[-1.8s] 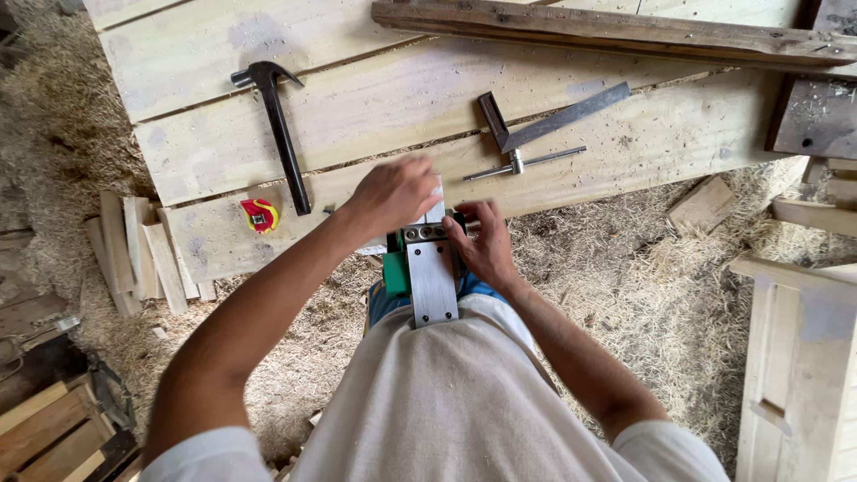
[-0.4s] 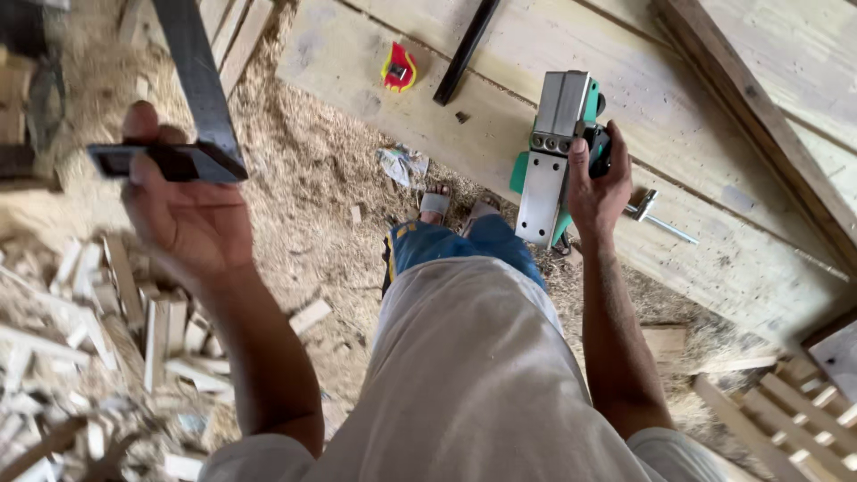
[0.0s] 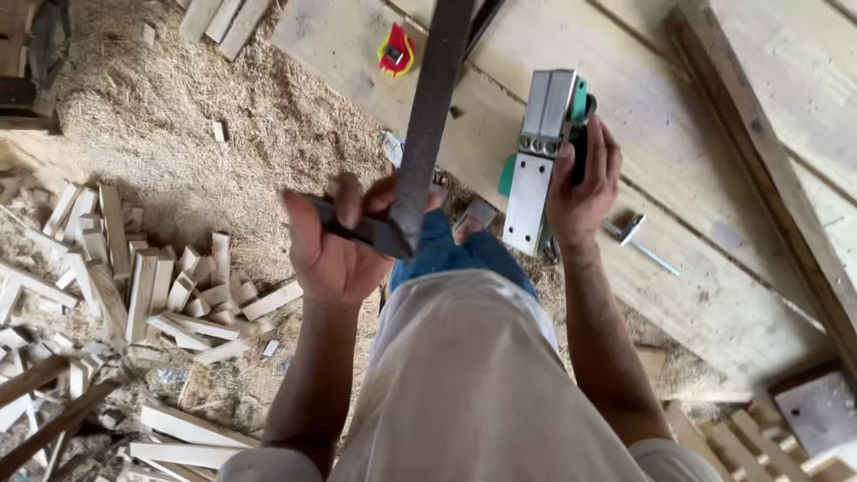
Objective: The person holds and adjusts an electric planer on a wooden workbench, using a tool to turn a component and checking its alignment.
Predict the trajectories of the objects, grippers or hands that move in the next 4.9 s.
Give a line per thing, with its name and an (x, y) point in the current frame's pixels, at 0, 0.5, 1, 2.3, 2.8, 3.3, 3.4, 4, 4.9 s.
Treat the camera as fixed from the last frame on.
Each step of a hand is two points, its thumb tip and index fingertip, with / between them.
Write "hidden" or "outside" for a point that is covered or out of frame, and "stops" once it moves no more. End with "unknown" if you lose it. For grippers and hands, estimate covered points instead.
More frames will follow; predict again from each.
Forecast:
green and silver electric planer: (542, 158) (548, 152) (549, 149) (545, 143) (546, 139) (549, 140) (549, 140) (558, 135) (557, 137)
metal try square with black handle: (418, 167) (523, 161) (537, 150) (541, 141) (541, 140) (544, 141) (544, 140) (549, 135) (552, 132)
left hand: (331, 185)/(370, 178) (510, 210)/(505, 177) (525, 198)/(525, 175) (525, 193)/(528, 168) (527, 191)/(528, 166) (528, 190)/(529, 164) (529, 189)/(530, 163) (532, 191)/(534, 171) (534, 189)/(536, 170)
right hand: (572, 139)/(602, 110) (575, 142)/(594, 106) (575, 142)/(593, 109) (573, 145)/(590, 106) (572, 144)/(588, 104) (574, 143)/(590, 104) (575, 142)/(591, 107) (533, 145)/(595, 106) (557, 136)/(592, 107)

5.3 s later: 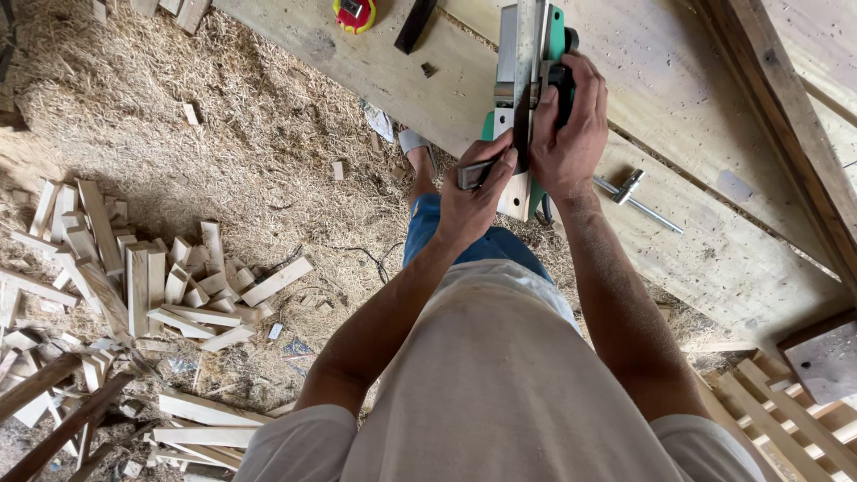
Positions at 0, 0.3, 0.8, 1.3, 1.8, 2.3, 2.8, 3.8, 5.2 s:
metal try square with black handle: (522, 107) (523, 105) (524, 103) (521, 90) (517, 103) (491, 106) (495, 101) stops
left hand: (509, 158)/(511, 134) (512, 158)/(513, 135) (511, 155)/(515, 135) (509, 157)/(511, 141) (503, 160)/(504, 136) (484, 155)/(486, 134) (483, 156)/(487, 135) (485, 158)/(486, 135) (486, 147)/(487, 123)
right hand: (557, 88)/(570, 58) (555, 84)/(569, 56) (552, 84)/(566, 57) (510, 96)/(564, 50) (558, 84)/(574, 58) (560, 82)/(572, 57) (560, 83)/(574, 59) (565, 84)/(576, 55) (569, 76)/(581, 54)

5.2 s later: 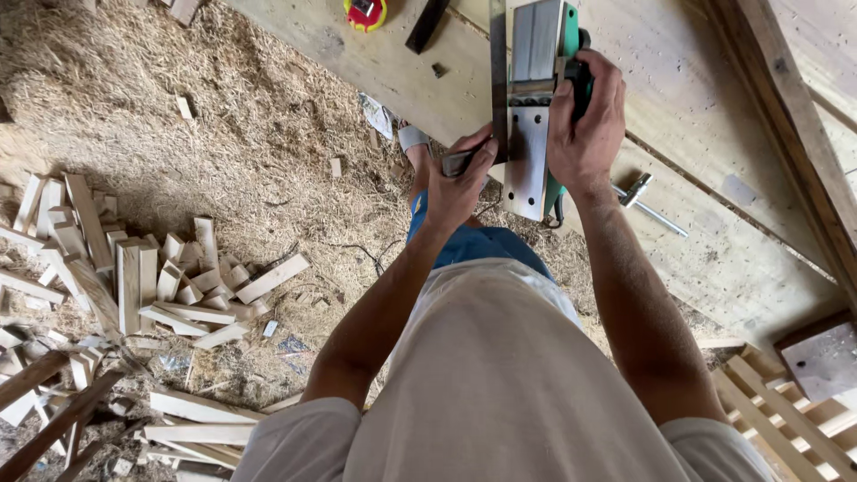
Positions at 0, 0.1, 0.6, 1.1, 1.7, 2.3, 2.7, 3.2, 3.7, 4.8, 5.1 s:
left hand: (492, 148)/(493, 126) (493, 150)/(494, 128) (493, 149)/(496, 127) (494, 152)/(499, 136) (492, 158)/(502, 142) (492, 158)/(498, 138) (486, 167)/(496, 149) (490, 167)/(500, 148) (493, 161)/(498, 144) (496, 143)/(500, 127) (497, 145)/(497, 122)

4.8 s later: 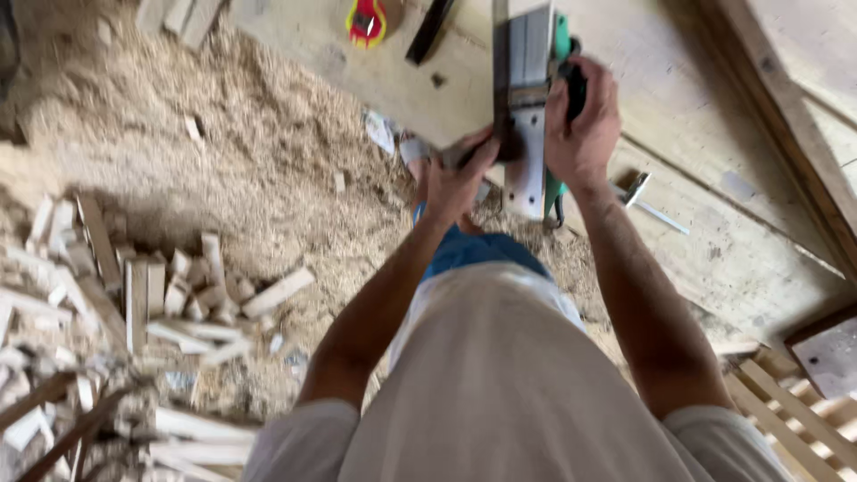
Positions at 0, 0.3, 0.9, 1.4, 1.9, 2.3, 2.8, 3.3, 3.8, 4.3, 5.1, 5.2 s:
green and silver electric planer: (533, 110) (535, 98) (540, 102) (540, 91) (537, 104) (536, 104) (539, 115) (541, 108) (539, 113) (545, 115) (539, 119) (535, 119)
metal try square with black handle: (501, 102) (499, 97) (537, 110) (537, 92) (500, 102) (504, 102) (505, 112) (504, 105) (503, 111) (500, 112) stops
left hand: (495, 145)/(499, 129) (496, 147)/(495, 124) (527, 161)/(527, 136) (526, 160)/(528, 138) (497, 156)/(498, 136) (498, 158)/(500, 139) (498, 164)/(498, 144) (500, 167)/(502, 149) (497, 170)/(500, 156) (493, 163)/(494, 146) stops
right hand: (571, 73)/(580, 52) (573, 75)/(583, 55) (572, 77)/(585, 55) (532, 96)/(584, 56) (574, 76)/(586, 57) (571, 74)/(585, 52) (571, 76)/(582, 59) (569, 73)/(582, 57) (567, 81)/(577, 63) (563, 91)/(586, 60) stops

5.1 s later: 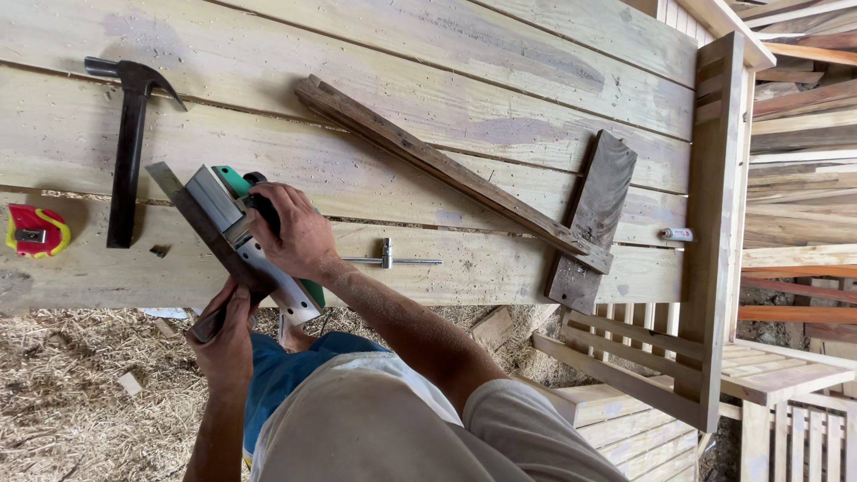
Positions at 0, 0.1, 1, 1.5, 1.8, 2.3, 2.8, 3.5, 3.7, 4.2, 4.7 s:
green and silver electric planer: (249, 241) (247, 243) (252, 232) (248, 232) (247, 237) (245, 238) (247, 238) (251, 238) (260, 240) (290, 241) (295, 290)
metal try square with black handle: (221, 250) (219, 251) (221, 242) (229, 240) (240, 235) (245, 233) (248, 232) (216, 235) outside outside outside
left hand: (240, 294)/(235, 277) (240, 294)/(235, 276) (247, 285)/(244, 269) (258, 281)/(249, 265) (269, 274)/(259, 256) (277, 274)/(266, 259) (281, 275)/(269, 260) (236, 274)/(230, 259) (18, 291)/(15, 278) outside (238, 299)/(248, 289)
right hand: (251, 216)/(255, 191) (250, 215)/(255, 191) (258, 201)/(257, 183) (255, 204)/(251, 185) (254, 205)/(252, 185) (249, 205)/(250, 186) (246, 201)/(253, 188) (243, 205)/(253, 184) (253, 206)/(276, 178) (305, 215)/(325, 192) (339, 265)/(333, 247)

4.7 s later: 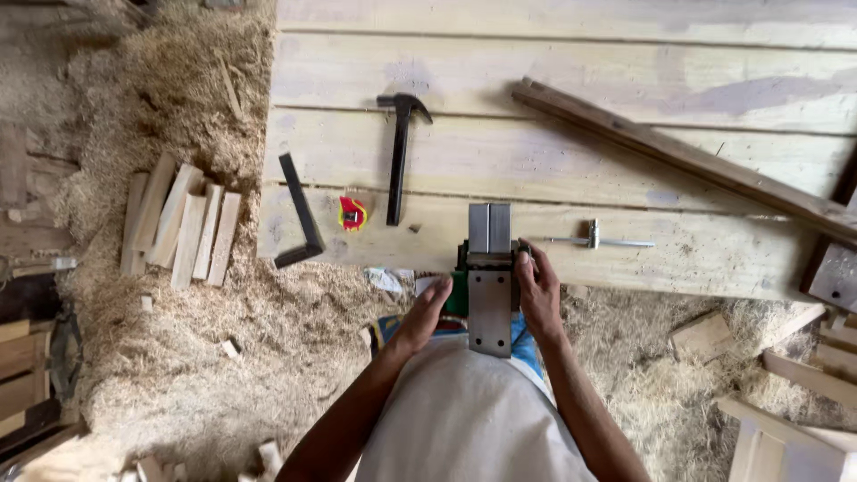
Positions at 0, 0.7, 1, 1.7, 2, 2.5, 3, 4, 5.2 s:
left hand: (446, 280)/(454, 274) (454, 291)/(459, 292) (456, 292)/(456, 294) (454, 281)/(445, 279) (462, 264)/(461, 261) stops
right hand: (524, 255)/(520, 239) (516, 268)/(516, 252) (517, 270)/(514, 259) (518, 269)/(514, 266) (514, 270)/(513, 262) (502, 276)/(511, 250) (502, 277)/(509, 254) (502, 274)/(508, 256) (510, 271)/(511, 253)

